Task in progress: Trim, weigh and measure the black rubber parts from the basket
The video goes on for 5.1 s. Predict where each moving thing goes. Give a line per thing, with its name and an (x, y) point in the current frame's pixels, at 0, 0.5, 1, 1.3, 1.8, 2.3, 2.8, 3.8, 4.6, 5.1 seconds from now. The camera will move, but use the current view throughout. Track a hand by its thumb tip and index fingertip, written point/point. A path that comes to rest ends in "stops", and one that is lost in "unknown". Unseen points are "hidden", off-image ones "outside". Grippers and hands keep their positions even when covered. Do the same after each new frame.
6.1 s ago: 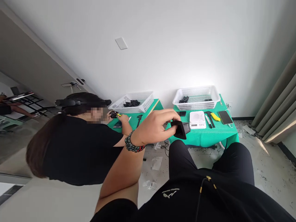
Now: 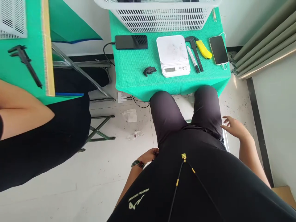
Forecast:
black rectangular rubber part: hidden (135, 119) (165, 17) (165, 19) (165, 29) (172, 27) (170, 44) (170, 42) (170, 47) (170, 47)
yellow and black utility knife: (203, 49) (203, 49) (203, 49) (203, 49) (203, 49) (203, 49) (203, 49) (196, 47) (189, 38) (187, 32)
right hand: (221, 126)/(221, 119) (199, 99)/(197, 99) outside outside/(199, 6) (171, 24)/(171, 29) (173, 34)/(173, 29) (172, 46)/(173, 47) (194, 54)/(195, 46) (190, 36)/(186, 35) (185, 33)/(182, 31)

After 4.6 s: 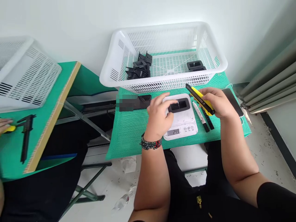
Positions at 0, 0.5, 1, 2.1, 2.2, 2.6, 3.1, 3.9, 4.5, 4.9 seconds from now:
black rectangular rubber part: (179, 105) (179, 103) (163, 92) (159, 91) (159, 92) (159, 91) (169, 93) (173, 94) (166, 103) (167, 95)
yellow and black utility knife: (200, 100) (198, 99) (191, 101) (183, 93) (182, 94) (176, 101) (187, 98) (190, 99) (193, 92) (189, 92)
left hand: (166, 113)/(176, 103) (174, 112)/(177, 108) (167, 98)/(166, 96) (161, 95)/(162, 96) (160, 95)/(161, 96) (157, 96)/(162, 97) (164, 100)/(169, 99) (171, 104)/(173, 102) (166, 102)/(167, 109) (164, 97)/(168, 96)
right hand: (202, 98)/(196, 95) (196, 100)/(192, 94) (188, 102)/(186, 98) (185, 100)/(181, 96) (184, 100)/(180, 98) (182, 106)/(178, 105) (191, 98)/(188, 101) (194, 99)/(192, 103) (193, 95)/(189, 98) (190, 99)/(187, 99)

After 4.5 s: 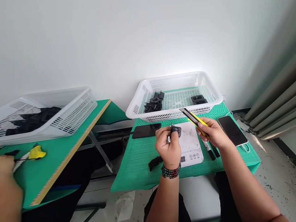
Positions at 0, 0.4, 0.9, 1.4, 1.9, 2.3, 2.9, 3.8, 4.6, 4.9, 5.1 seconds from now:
black rectangular rubber part: (175, 131) (176, 124) (177, 124) (178, 124) (179, 126) (181, 127) (170, 128) (172, 122) (181, 122) (182, 123) (185, 122)
left hand: (176, 130)/(176, 136) (174, 126)/(177, 125) (176, 127)/(178, 127) (176, 129)/(178, 129) (178, 129)/(179, 129) (179, 130)/(181, 130) (163, 128)/(165, 122) (179, 129)/(173, 120) (177, 127)/(180, 125) (178, 127)/(181, 125) (181, 130)/(184, 128)
right hand: (197, 123)/(195, 125) (195, 127)/(193, 127) (193, 126)/(193, 126) (198, 128)/(196, 129) (197, 126)/(196, 128) (198, 128)/(197, 131) (206, 128)/(198, 130) (201, 127)/(199, 130) (195, 127)/(197, 132) (196, 126)/(201, 133) (199, 120)/(204, 127)

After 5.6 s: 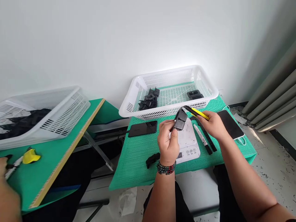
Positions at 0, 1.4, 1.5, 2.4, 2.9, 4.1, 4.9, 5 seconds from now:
black rectangular rubber part: (180, 120) (187, 124) (181, 125) (179, 122) (179, 122) (174, 124) (174, 126) (174, 126)
yellow and black utility knife: (197, 113) (201, 111) (197, 113) (193, 120) (193, 119) (188, 122) stops
left hand: (176, 128)/(180, 125) (182, 131)/(185, 131) (177, 129)/(180, 128) (180, 124)/(180, 126) (182, 126)/(180, 129) (177, 125)/(175, 128) stops
right hand: (194, 117)/(202, 123) (197, 113)/(207, 122) (196, 115)/(206, 123) (191, 120)/(201, 128) (192, 119)/(202, 126) (188, 123)/(197, 129) (184, 126)/(194, 131) (184, 127)/(194, 131)

